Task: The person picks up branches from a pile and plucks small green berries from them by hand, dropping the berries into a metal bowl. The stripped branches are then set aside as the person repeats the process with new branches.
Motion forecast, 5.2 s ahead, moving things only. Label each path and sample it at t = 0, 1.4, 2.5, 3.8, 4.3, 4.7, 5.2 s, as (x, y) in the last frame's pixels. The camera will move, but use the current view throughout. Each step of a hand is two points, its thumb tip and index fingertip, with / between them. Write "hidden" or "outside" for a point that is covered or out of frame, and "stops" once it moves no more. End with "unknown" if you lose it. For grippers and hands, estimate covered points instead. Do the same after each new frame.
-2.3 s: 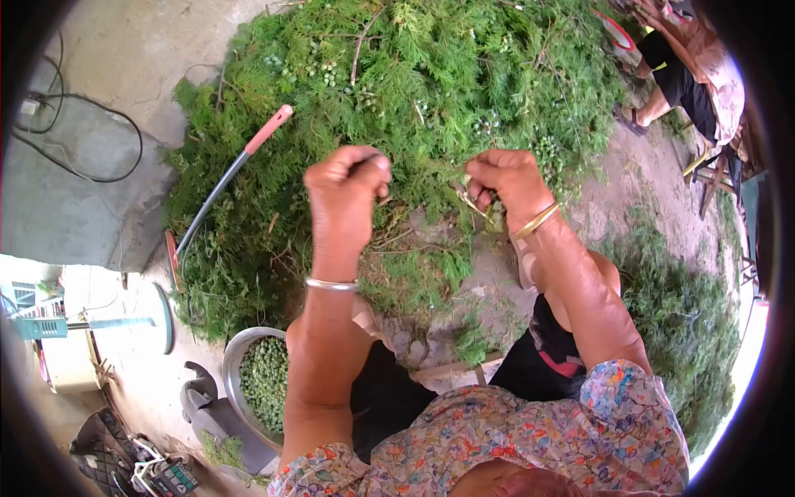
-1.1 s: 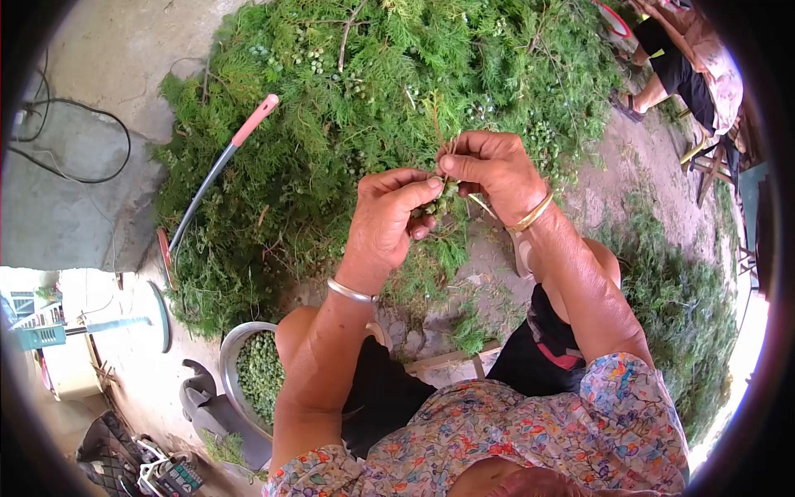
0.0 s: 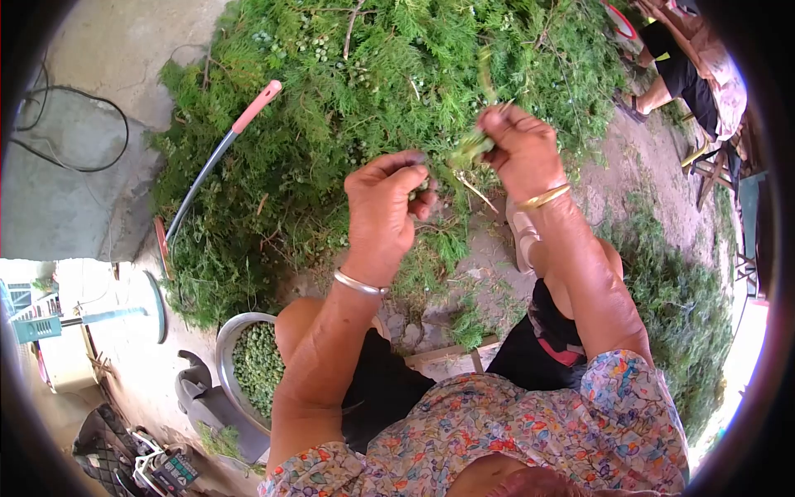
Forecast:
small light-green cypress sprig: (481, 127) (458, 137) (441, 159) (454, 159) (461, 163) (462, 162) (487, 129)
handful of green berries: (419, 190) hidden (418, 210) (426, 206) (426, 207) (432, 217) (341, 186)
left hand: (425, 166)/(425, 164) (420, 166)/(416, 168) (438, 178)/(438, 187) (438, 175)/(437, 174) (428, 181)/(439, 180) (443, 183)/(446, 185) (333, 151)/(343, 161)
right hand: (487, 116)/(481, 120) (473, 121)/(469, 127) (447, 159)/(442, 161) (459, 155)/(460, 160) (469, 152)/(468, 155) (466, 153)/(466, 155) (493, 131)/(484, 122)

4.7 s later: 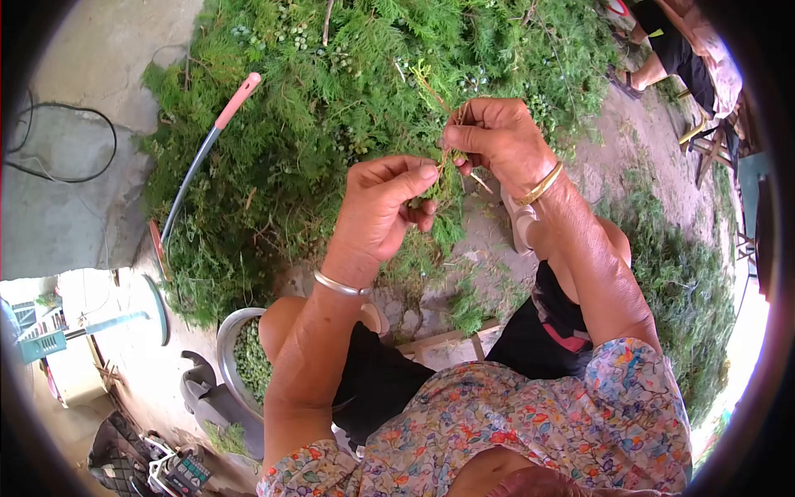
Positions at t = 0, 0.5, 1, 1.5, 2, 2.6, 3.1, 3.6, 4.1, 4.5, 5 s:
small light-green cypress sprig: (445, 142) (471, 106) (506, 103) (521, 116) (528, 152) (546, 159) (520, 163) (517, 165) (517, 120) (436, 191) (431, 179)
small dark-green cypress sprig: hidden hidden hidden hidden hidden hidden (439, 261) (436, 261) (436, 210) (434, 228) (451, 207)
handful of green berries: (416, 203) (320, 175) hidden hidden hidden hidden hidden hidden hidden hidden hidden
left hand: (425, 165)/(429, 167) (310, 140)/(321, 150) (239, 361)/(240, 360) (249, 396)/(243, 392) (361, 247)/(362, 217) (394, 227)/(400, 203) (426, 266)/(417, 267) (424, 276)/(427, 269) (415, 208)/(416, 202) (426, 209)/(431, 196) (408, 194)/(420, 192)
right hand: (449, 132)/(450, 135) (477, 108)/(467, 99) (503, 106)/(495, 101) (516, 114)/(509, 111) (529, 119)/(514, 115) (545, 133)/(533, 129) (519, 130)/(504, 135) (518, 142)/(506, 140) (496, 138)/(489, 136) (441, 221)/(443, 214) (440, 184)/(454, 182)

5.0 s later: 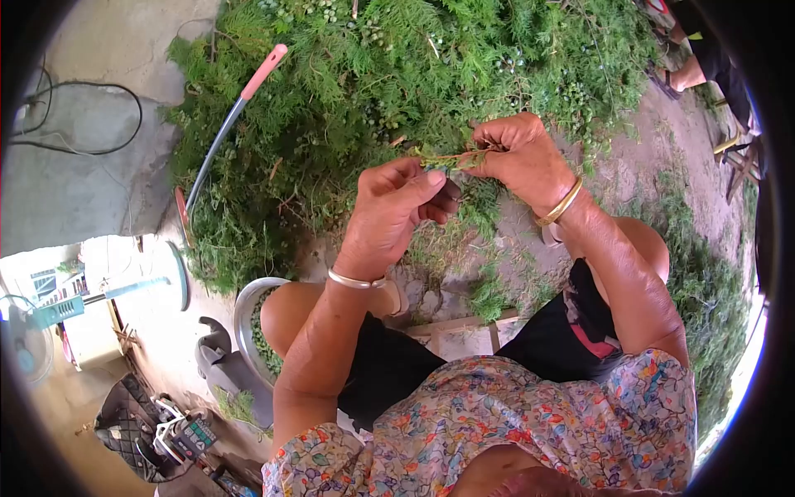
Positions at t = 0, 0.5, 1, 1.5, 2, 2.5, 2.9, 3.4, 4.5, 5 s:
small light-green cypress sprig: (457, 158) (500, 125) (483, 137) (496, 118) (494, 123) (495, 137) (501, 144) (525, 127) (494, 105) hidden
small dark-green cypress sprig: (477, 189) (483, 183) (488, 177) (494, 170) (479, 175) (484, 186) (490, 183) (516, 175) (513, 169) hidden
leafy cypress branch with berries: hidden hidden hidden hidden hidden hidden hidden hidden (341, 181) (368, 90)
left hand: (431, 171)/(444, 171) (352, 198)/(366, 188) (252, 326)/(241, 321) (349, 236)/(350, 209) (378, 208)/(372, 194) (391, 213)/(378, 184) (406, 212)/(399, 183) (403, 220)/(402, 197) (331, 210)/(329, 210) (372, 144)/(368, 142)
right hand: (467, 164)/(482, 163) (508, 119)/(502, 119) (495, 134)/(505, 143) (490, 124)/(490, 137) (483, 120)/(494, 135) (484, 134)/(492, 141) (494, 135)/(497, 133) (509, 121)/(513, 130) (486, 110)/(482, 122) (474, 93)/(459, 125)

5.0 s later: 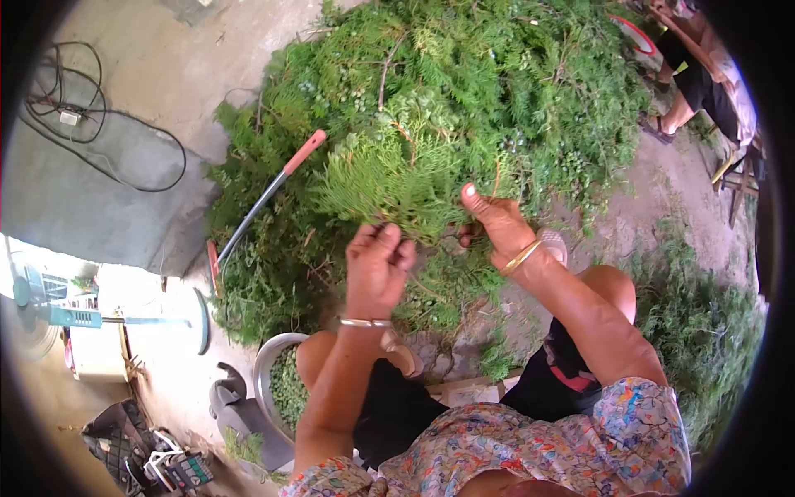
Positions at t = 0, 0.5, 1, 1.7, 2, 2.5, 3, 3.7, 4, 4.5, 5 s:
leafy cypress branch with berries: (391, 184) (450, 190) (435, 207) (438, 208) (459, 203) (439, 227) (431, 217) (425, 232) (423, 233) (422, 224) (422, 238)
handful of green berries: hidden hidden hidden hidden (340, 229) hidden hidden hidden hidden (363, 262) (388, 261)
left hand: (393, 224)/(390, 222) (460, 243)/(460, 232) (359, 218)/(376, 210) (385, 234)/(383, 230) (325, 215)/(339, 215) (403, 244)/(405, 244) (371, 221)/(373, 226) (403, 254)/(401, 247) (398, 246)/(396, 246) (365, 242)/(373, 230) (383, 231)/(396, 232)
right hand: (465, 185)/(457, 208) (445, 232)/(448, 222) (446, 252)/(480, 235) (452, 256)/(445, 249) (483, 252)/(466, 247) (471, 266)/(470, 262) (453, 266)/(453, 261) (457, 283)/(449, 274) (447, 283)/(442, 274) (471, 259)/(479, 257) (466, 268)/(468, 269)

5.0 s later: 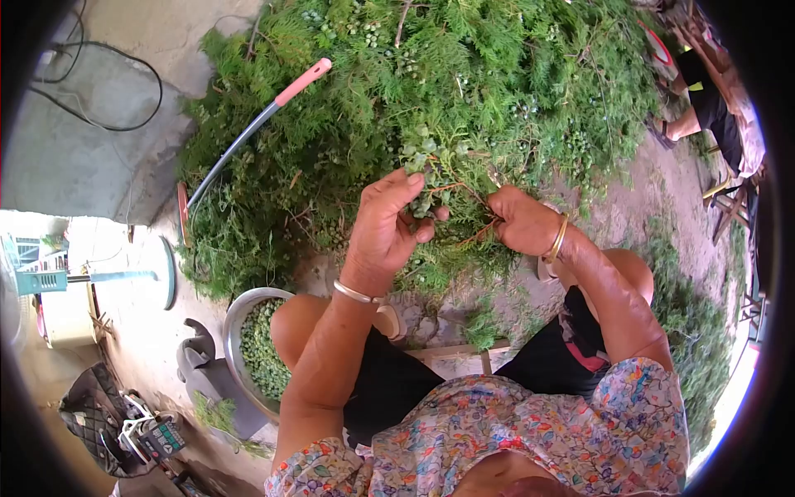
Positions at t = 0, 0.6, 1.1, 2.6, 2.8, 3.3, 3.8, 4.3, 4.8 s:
leafy cypress branch with berries: (453, 189) (453, 179) (448, 185) (461, 163) (459, 161) (440, 177) (446, 191) (433, 193) (451, 174)
handful of green berries: (416, 211) (342, 181) (405, 219) hidden hidden hidden hidden hidden hidden
left hand: (416, 175)/(429, 178) (346, 162)/(351, 161) (415, 190)/(418, 185) (248, 341)/(235, 329) (240, 353)/(230, 342) (314, 203)/(304, 179) (420, 177)/(401, 153) (379, 162)/(375, 159) (301, 143)/(332, 160)
right hand: (493, 230)/(494, 231) (508, 220)/(508, 220) (510, 219)/(506, 218) (504, 208)/(515, 206) (501, 209)/(510, 207) (490, 214)/(496, 212) (490, 220)/(489, 214) (492, 218)/(482, 220) (507, 210)/(505, 212)

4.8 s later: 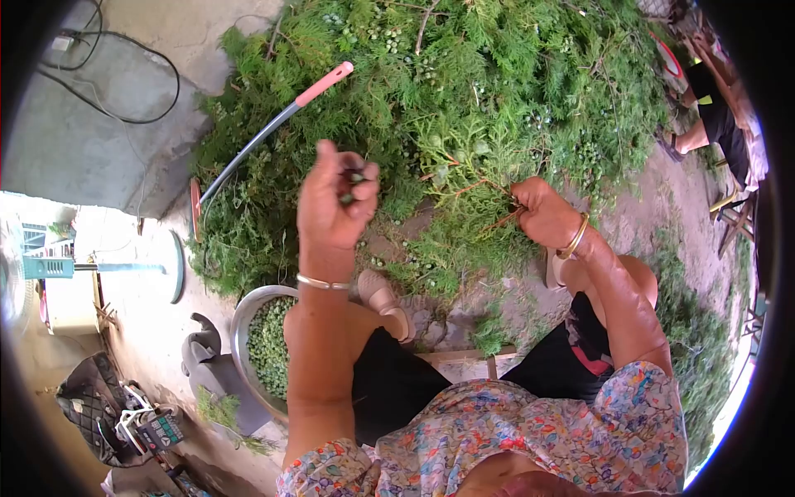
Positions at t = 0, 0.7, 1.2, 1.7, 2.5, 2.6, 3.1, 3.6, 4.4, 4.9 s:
leafy cypress branch with berries: (470, 180) (451, 202) (465, 184) (455, 193) (457, 187) (458, 189) (462, 206) (460, 199) (464, 199) (476, 208)
handful of green berries: (350, 186) (347, 187) (345, 188) (329, 185) (308, 182) (315, 183) (339, 191) (367, 202) (387, 198) (355, 188)
left hand: (329, 143)/(357, 161) (415, 189)/(410, 181) (309, 148)/(354, 158) (403, 176)/(401, 164) (299, 150)/(308, 152) (305, 151)/(317, 152) (431, 198)/(423, 183) (373, 170)/(380, 161) (389, 153)/(396, 162) (459, 200)/(453, 183)
right hand: (521, 216)/(519, 218) (514, 229)/(510, 228) (522, 216)/(524, 215) (514, 217)/(512, 213) (512, 215)/(509, 213) (513, 216)/(510, 215) (504, 222)/(499, 216) (509, 218)/(506, 215) (518, 215)/(515, 214) (517, 220)/(513, 216)

